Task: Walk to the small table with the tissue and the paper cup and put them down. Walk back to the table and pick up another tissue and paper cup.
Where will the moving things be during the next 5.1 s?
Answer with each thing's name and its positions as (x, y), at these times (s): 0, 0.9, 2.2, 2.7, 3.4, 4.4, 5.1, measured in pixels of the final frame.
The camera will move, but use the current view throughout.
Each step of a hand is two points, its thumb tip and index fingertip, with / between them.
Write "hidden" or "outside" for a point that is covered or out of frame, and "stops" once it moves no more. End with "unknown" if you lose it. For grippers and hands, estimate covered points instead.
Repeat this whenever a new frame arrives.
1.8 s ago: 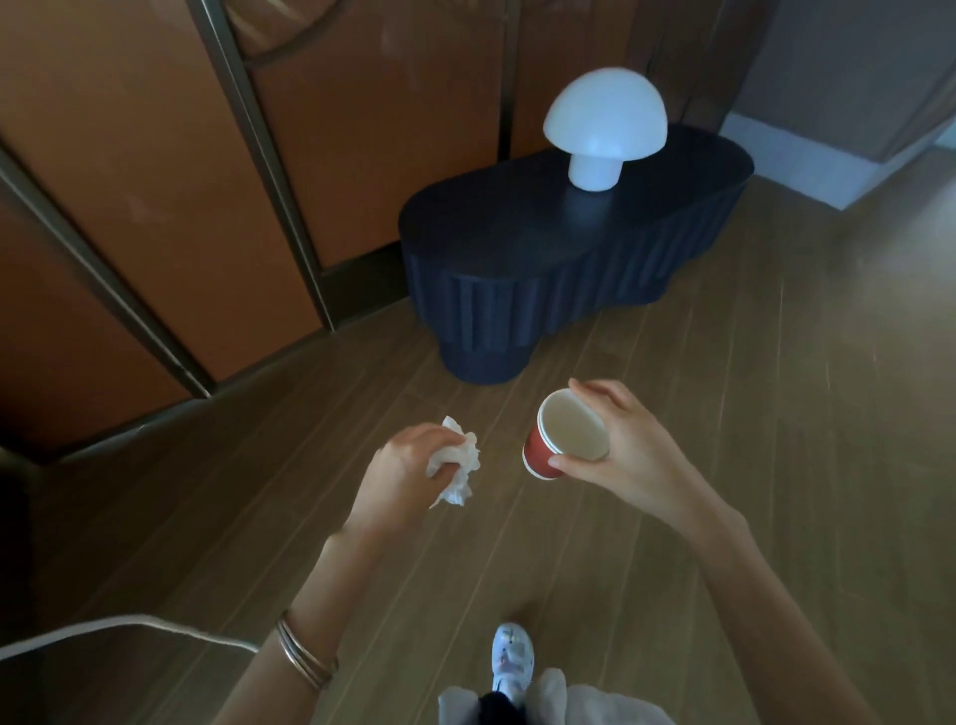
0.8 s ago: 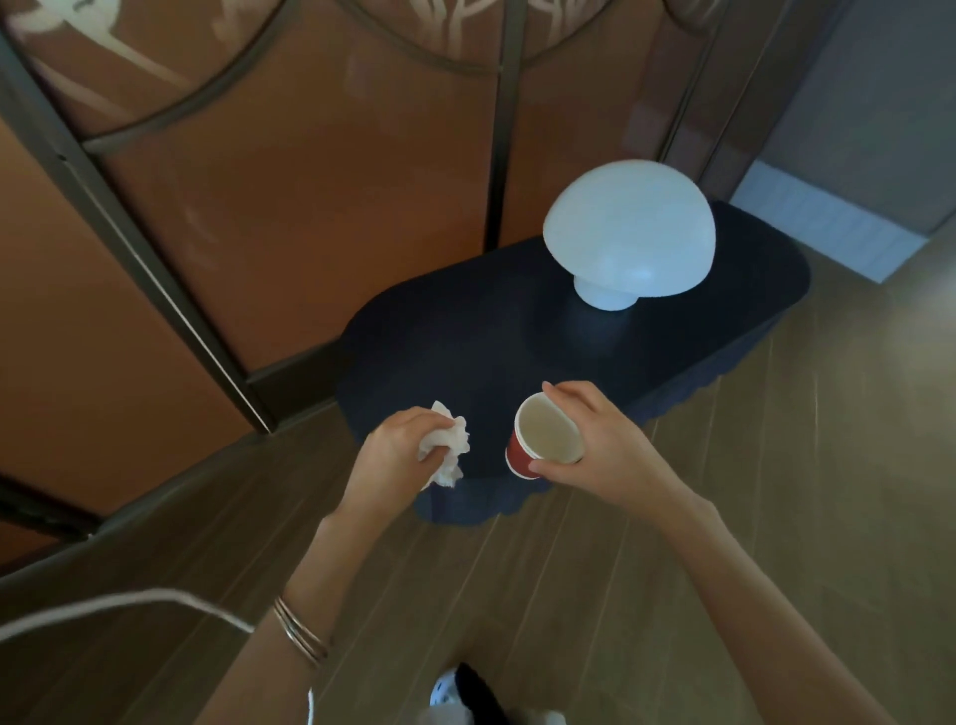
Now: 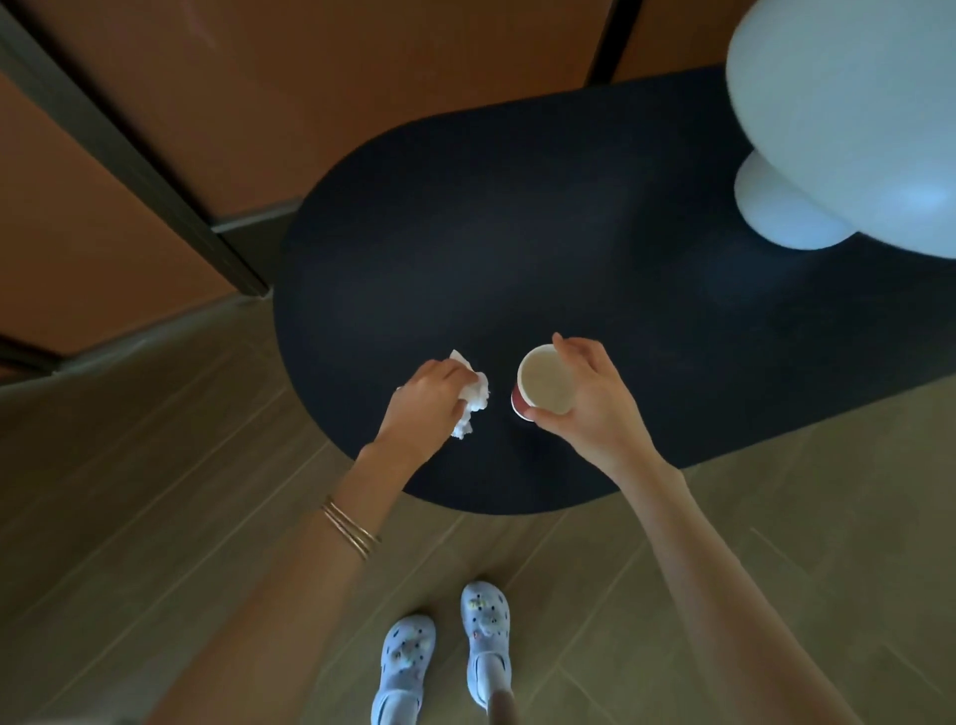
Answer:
crumpled white tissue: (469, 395) (319, 583) hidden hidden hidden hidden hidden
left hand: (453, 397)/(474, 385) outside unknown
right hand: (521, 404)/(557, 332) (182, 465)/(107, 288) unknown

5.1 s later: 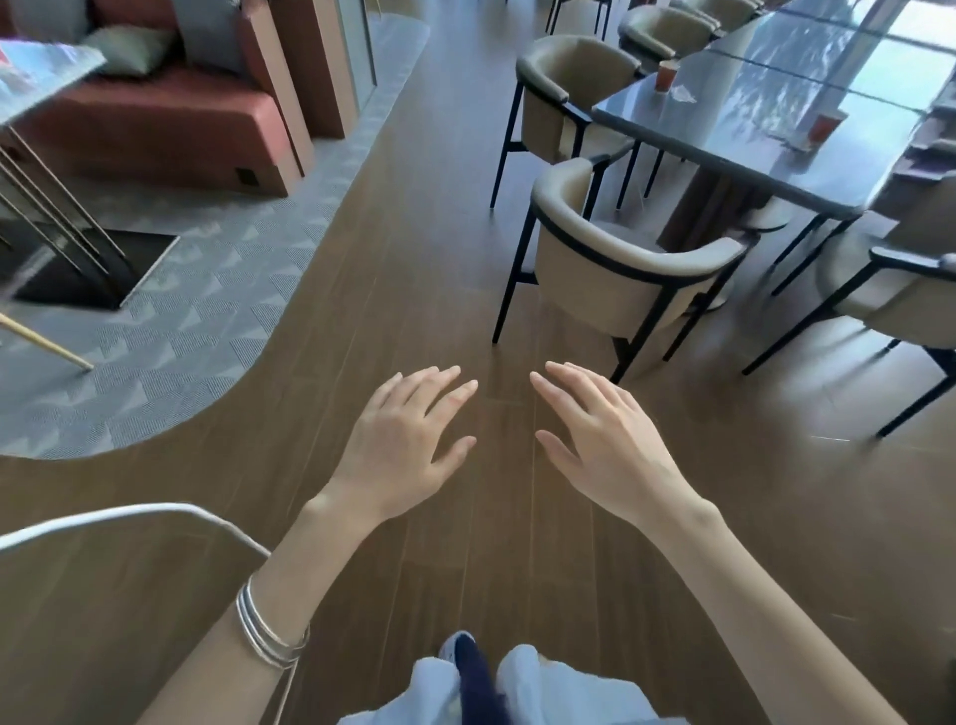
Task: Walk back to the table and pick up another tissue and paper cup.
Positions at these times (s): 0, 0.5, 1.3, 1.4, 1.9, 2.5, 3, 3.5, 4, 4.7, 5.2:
left hand: (467, 437)/(466, 383) (432, 273)/(430, 243) (423, 115)/(422, 98) (417, 93)/(417, 77) (416, 42)/(417, 28) outside outside outside outside outside outside
right hand: (543, 431)/(540, 375) (485, 268)/(480, 234) (458, 115)/(454, 93) (451, 92)/(449, 72) (444, 40)/(444, 22) outside outside outside outside outside outside

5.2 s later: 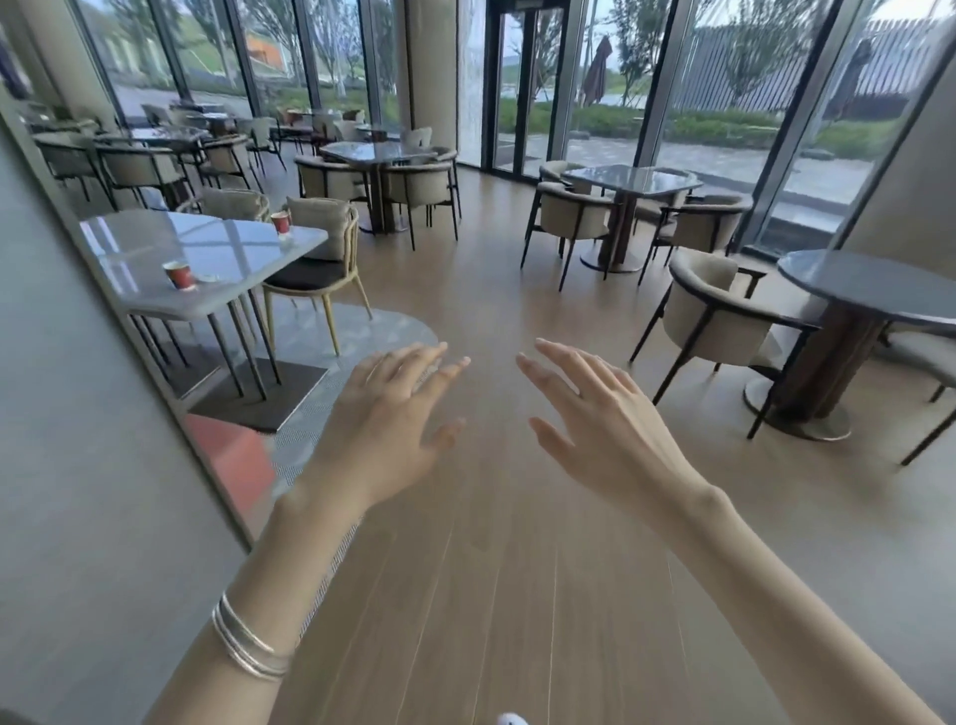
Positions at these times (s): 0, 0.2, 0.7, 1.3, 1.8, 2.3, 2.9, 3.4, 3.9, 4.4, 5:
red paper cup: (179, 275) (179, 275) (179, 275) (179, 275) (179, 275) (179, 275) (179, 275) (179, 275) (180, 275) (185, 271) (226, 236)
crumpled white tissue: (206, 278) (206, 278) (206, 278) (206, 278) (206, 278) (206, 278) (206, 278) (206, 278) (206, 278) (210, 275) (265, 230)
left hand: (461, 414)/(461, 354) (465, 327)/(462, 285) (438, 237)/(432, 207) (373, 184)/(369, 161) (324, 185)/(316, 167) (277, 201)/(266, 188) (190, 205)/(178, 196) (176, 237)/(159, 229) (187, 272)/(173, 261) (187, 270)/(180, 258) (230, 236)/(222, 223)
right hand: (538, 419)/(526, 355) (527, 319)/(515, 271) (483, 231)/(474, 199) (402, 179)/(394, 153) (360, 174)/(349, 155) (315, 191)/(302, 179) (236, 199)/(222, 188) (205, 227)/(190, 222) (205, 273)/(194, 273) (218, 276)/(212, 274) (263, 231)/(260, 228)

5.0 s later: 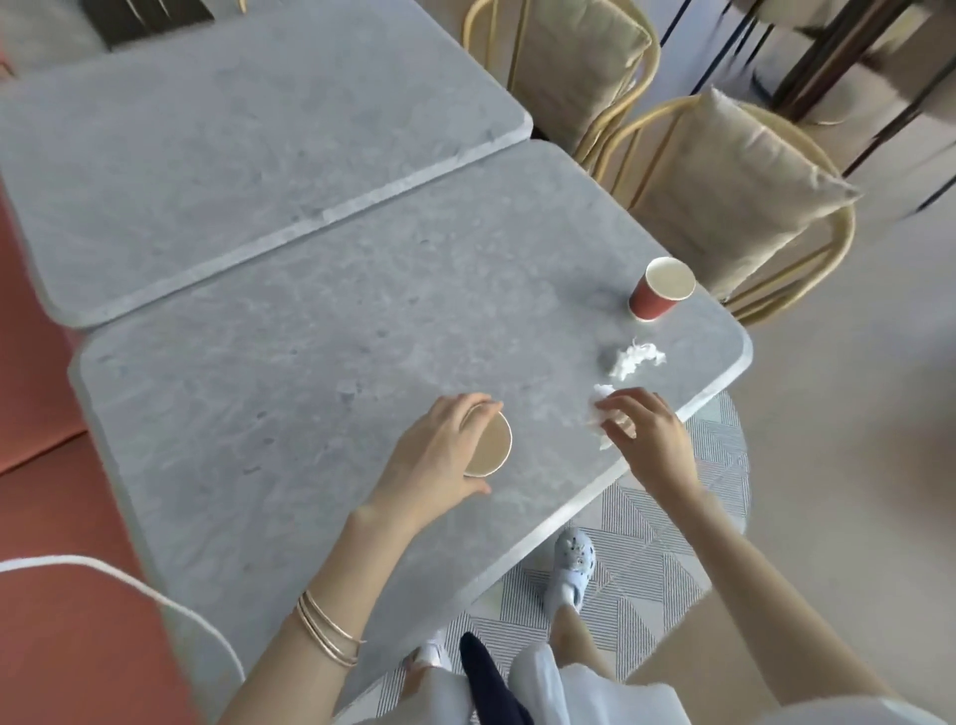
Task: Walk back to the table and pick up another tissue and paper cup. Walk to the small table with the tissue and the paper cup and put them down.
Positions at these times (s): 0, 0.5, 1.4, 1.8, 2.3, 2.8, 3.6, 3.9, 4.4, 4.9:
red paper cup: (485, 441) (609, 360) (671, 267) (696, 264) (673, 302) (909, 340) outside outside hidden hidden
crumpled white tissue: (609, 416) (670, 350) (728, 354) (800, 297) (828, 312) outside outside hidden hidden hidden
red paper cup: (660, 288) (660, 288) (660, 288) (660, 288) (667, 317) (892, 355) outside hidden hidden hidden
left hand: (489, 487)/(497, 397) (630, 398)/(620, 318) (693, 307)/(694, 229) (707, 297)/(718, 236) (673, 317)/(697, 276) (905, 368)/outside outside unknown
right hand: (604, 426)/(600, 409) (665, 353)/(657, 339) (718, 356)/(713, 347) (798, 299)/(796, 291) (827, 311)/(819, 295) outside outside unknown

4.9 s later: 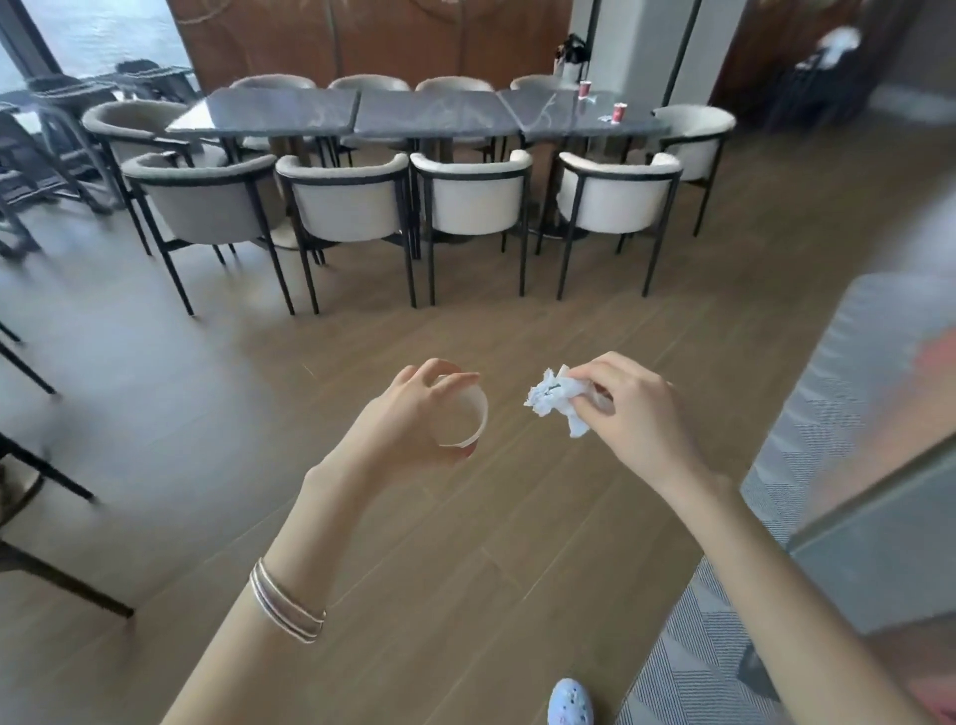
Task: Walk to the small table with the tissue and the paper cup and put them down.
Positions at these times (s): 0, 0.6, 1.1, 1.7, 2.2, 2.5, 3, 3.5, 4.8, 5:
red paper cup: (462, 414) (684, 308) (717, 253) (723, 218) (763, 178) (764, 175) (771, 136) (796, 125) (825, 96) (832, 94)
crumpled white tissue: (559, 398) (763, 308) (782, 256) (780, 224) (823, 174) (814, 175) (808, 139) (833, 128) (852, 100) (860, 97)
red paper cup: hidden hidden hidden hidden hidden hidden (770, 141) (797, 130) (827, 100) (834, 98)
left hand: (480, 441)/(484, 369) (697, 326)/(702, 280) (725, 269)/(733, 239) (729, 229)/(736, 207) (768, 188)/(772, 167) (768, 183)/(772, 167) (775, 142)/(780, 128) (801, 130)/(805, 118) (829, 100)/(831, 91) (836, 98)/(837, 89)
right hand: (577, 395)/(565, 383) (785, 311)/(773, 299) (796, 254)/(788, 247) (790, 224)/(786, 219) (832, 175)/(828, 169) (823, 175)/(819, 171) (816, 141)/(814, 136) (841, 129)/(838, 126) (857, 100)/(856, 98) (866, 97)/(864, 95)

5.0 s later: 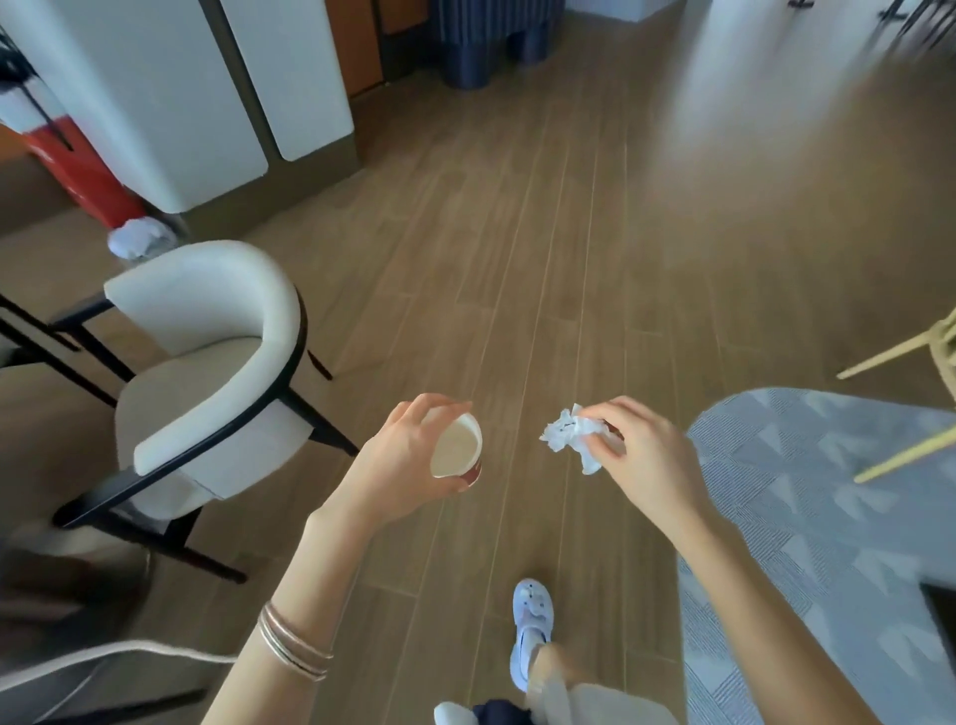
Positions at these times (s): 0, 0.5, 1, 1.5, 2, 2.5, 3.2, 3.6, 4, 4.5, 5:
red paper cup: (457, 447) (506, 253) (501, 136) (501, 101) (510, 43) (499, 14) outside outside outside outside outside
crumpled white tissue: (574, 435) (595, 247) (561, 128) (551, 97) (547, 34) (534, 17) outside outside outside outside outside
red paper cup: (469, 474) (517, 269) (509, 147) (507, 110) (515, 50) (503, 20) outside outside outside outside outside
left hand: (478, 478)/(470, 400) (523, 272)/(512, 221) (512, 148)/(508, 113) (509, 112)/(507, 84) (517, 50)/(513, 29) (506, 20)/(503, 5) outside outside outside outside outside
right hand: (594, 434)/(584, 425) (612, 245)/(602, 239) (576, 126)/(567, 120) (559, 95)/(555, 93) (556, 33)/(553, 32) (541, 16)/(538, 13) outside outside outside outside outside

